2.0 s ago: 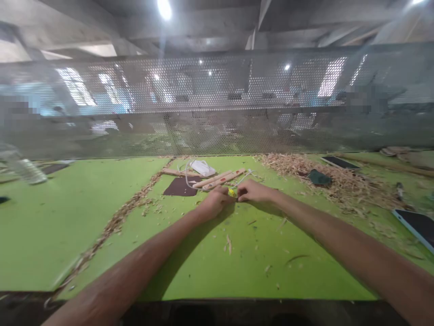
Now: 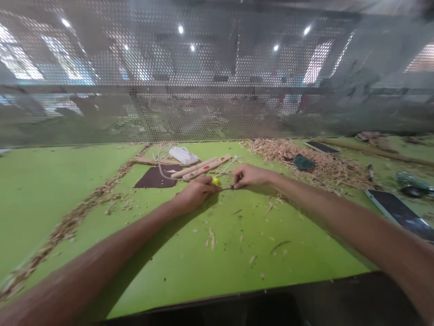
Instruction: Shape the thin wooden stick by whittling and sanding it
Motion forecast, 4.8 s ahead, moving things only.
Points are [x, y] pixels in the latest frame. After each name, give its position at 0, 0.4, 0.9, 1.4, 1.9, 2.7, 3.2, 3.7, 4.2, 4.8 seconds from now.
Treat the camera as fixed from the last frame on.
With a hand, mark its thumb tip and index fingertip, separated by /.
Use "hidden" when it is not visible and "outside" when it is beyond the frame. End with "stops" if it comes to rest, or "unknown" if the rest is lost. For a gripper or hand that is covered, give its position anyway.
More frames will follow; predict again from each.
small metal blade: [232, 187] [221, 189] [241, 186] [230, 186] [239, 183] [237, 188] [238, 186] [236, 187] [231, 187] [219, 189]
right hand: [232, 190]/[236, 189] [220, 193]/[225, 188] [240, 189]/[247, 187] [228, 188]/[234, 186] [238, 184]/[242, 184] [233, 190]/[238, 190] [237, 189]/[243, 189] [235, 188]/[238, 188] [229, 190]/[232, 188] [220, 191]/[222, 189]

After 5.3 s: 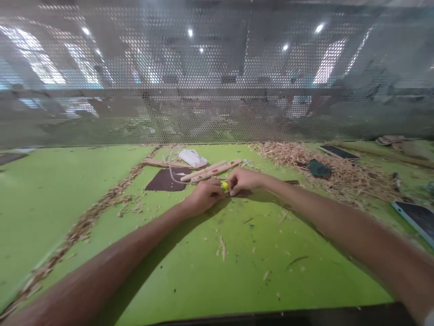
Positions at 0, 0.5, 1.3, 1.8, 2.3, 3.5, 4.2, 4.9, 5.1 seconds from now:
thin wooden stick: [228, 196] [227, 195] [233, 194] [235, 194] [231, 195] [235, 179] [238, 177] [247, 186] [248, 187]
small metal blade: [230, 194] [230, 193] [243, 191] [244, 191] [237, 192] hidden hidden hidden hidden
small brown sandpaper piece: hidden hidden [256, 189] [256, 189] [256, 189] [266, 167] [255, 179] [249, 193] [248, 197]
left hand: [224, 195]/[224, 200] [225, 195]/[224, 201] [224, 197]/[223, 201] [225, 197]/[225, 201] [225, 196]/[224, 201] [218, 182]/[219, 186] [225, 188]/[225, 195] [225, 193]/[230, 194] [230, 194]/[236, 195]
right hand: [233, 196]/[235, 193] [232, 196]/[233, 192] [242, 194]/[244, 190] [244, 194]/[246, 190] [239, 196]/[241, 193] [264, 155]/[269, 155] [252, 166]/[254, 166] [243, 181]/[245, 175] [238, 184]/[238, 180]

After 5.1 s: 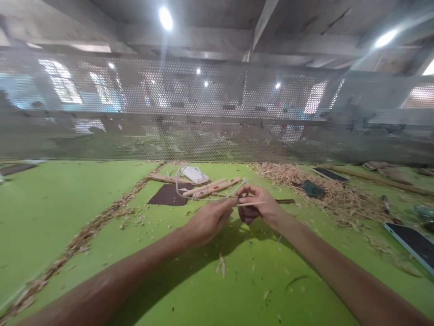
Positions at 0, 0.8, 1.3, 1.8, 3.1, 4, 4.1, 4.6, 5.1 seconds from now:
thin wooden stick: [247, 204] [236, 206] [234, 202] [234, 200] [231, 209] [231, 212] [231, 211] [235, 219] [231, 215]
small brown sandpaper piece: [246, 213] [242, 217] [242, 217] [241, 219] [240, 217] [242, 221] [241, 221] [248, 226] [242, 225]
left hand: [230, 210]/[235, 212] [226, 207]/[218, 213] [223, 206]/[223, 210] [226, 204]/[227, 207] [223, 211]/[227, 214] [221, 211]/[226, 214] [218, 208]/[225, 212] [228, 213]/[224, 222] [220, 212]/[224, 218]
right hand: [237, 201]/[237, 196] [244, 207]/[248, 212] [239, 203]/[243, 207] [235, 214]/[237, 207] [229, 214]/[232, 215] [232, 215]/[240, 225] [233, 213]/[233, 220] [234, 223]/[244, 230] [232, 218]/[236, 227]

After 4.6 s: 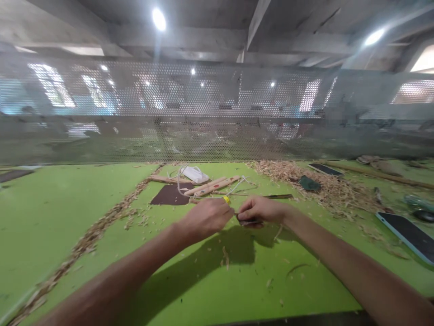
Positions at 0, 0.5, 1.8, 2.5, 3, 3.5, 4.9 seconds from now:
thin wooden stick: [236, 215] [232, 211] [237, 214] [234, 212] [235, 211] [224, 205] [234, 196]
small brown sandpaper piece: [249, 221] [243, 220] [251, 219] [250, 220] [250, 215] [234, 215] [251, 191]
left hand: [229, 209]/[225, 219] [222, 208]/[226, 215] [230, 215]/[230, 219] [226, 210]/[231, 216] [227, 212]/[229, 217] [222, 203]/[221, 211] [225, 199]/[229, 202]
right hand: [235, 219]/[246, 225] [234, 214]/[238, 222] [237, 217]/[252, 224] [236, 214]/[245, 223] [235, 214]/[249, 221] [230, 208]/[229, 214] [247, 183]/[247, 187]

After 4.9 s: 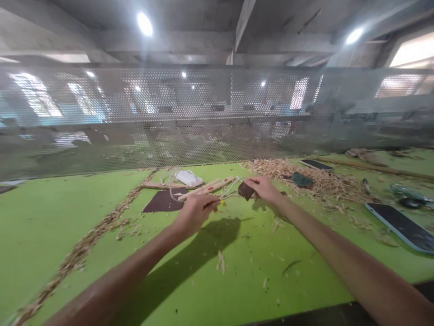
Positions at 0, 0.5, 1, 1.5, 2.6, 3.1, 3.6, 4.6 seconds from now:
thin wooden stick: [228, 197] [223, 194] [223, 196] [223, 193] [223, 201] [221, 201] [227, 207] [222, 202]
small brown sandpaper piece: [245, 190] [227, 194] [231, 188] [225, 195] [228, 191] [229, 193] [230, 199] [226, 194]
left hand: [219, 200]/[223, 203] [220, 198]/[220, 210] [216, 198]/[218, 200] [219, 197]/[216, 211] [226, 202]/[224, 217] [223, 202]/[217, 216] [221, 207]/[221, 214] [214, 203]/[217, 208]
right hand: [240, 183]/[241, 187] [228, 190]/[226, 194] [235, 187]/[232, 187] [228, 193]/[227, 195] [226, 192]/[232, 195] [228, 197]/[234, 198] [232, 204]/[240, 210] [225, 198]/[233, 208]

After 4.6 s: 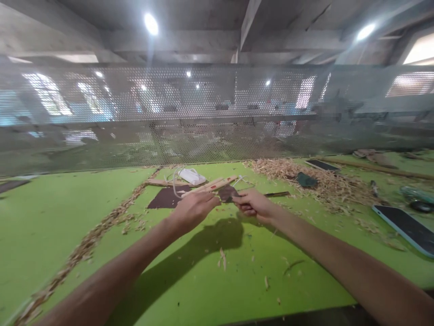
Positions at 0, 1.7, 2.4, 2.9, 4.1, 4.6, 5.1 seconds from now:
small brown sandpaper piece: [228, 193] [228, 200] [233, 192] [228, 199] [226, 199] [225, 196] [226, 203]
left hand: [217, 202]/[219, 206] [219, 209]/[214, 218] [217, 203]/[213, 211] [219, 209]/[219, 214] [224, 210]/[217, 219] [224, 210]/[218, 217] [224, 211]/[216, 221]
right hand: [227, 197]/[235, 207] [224, 210]/[231, 217] [231, 200]/[233, 207] [227, 211]/[232, 216] [227, 205]/[242, 214] [227, 197]/[242, 211] [227, 203]/[237, 212]

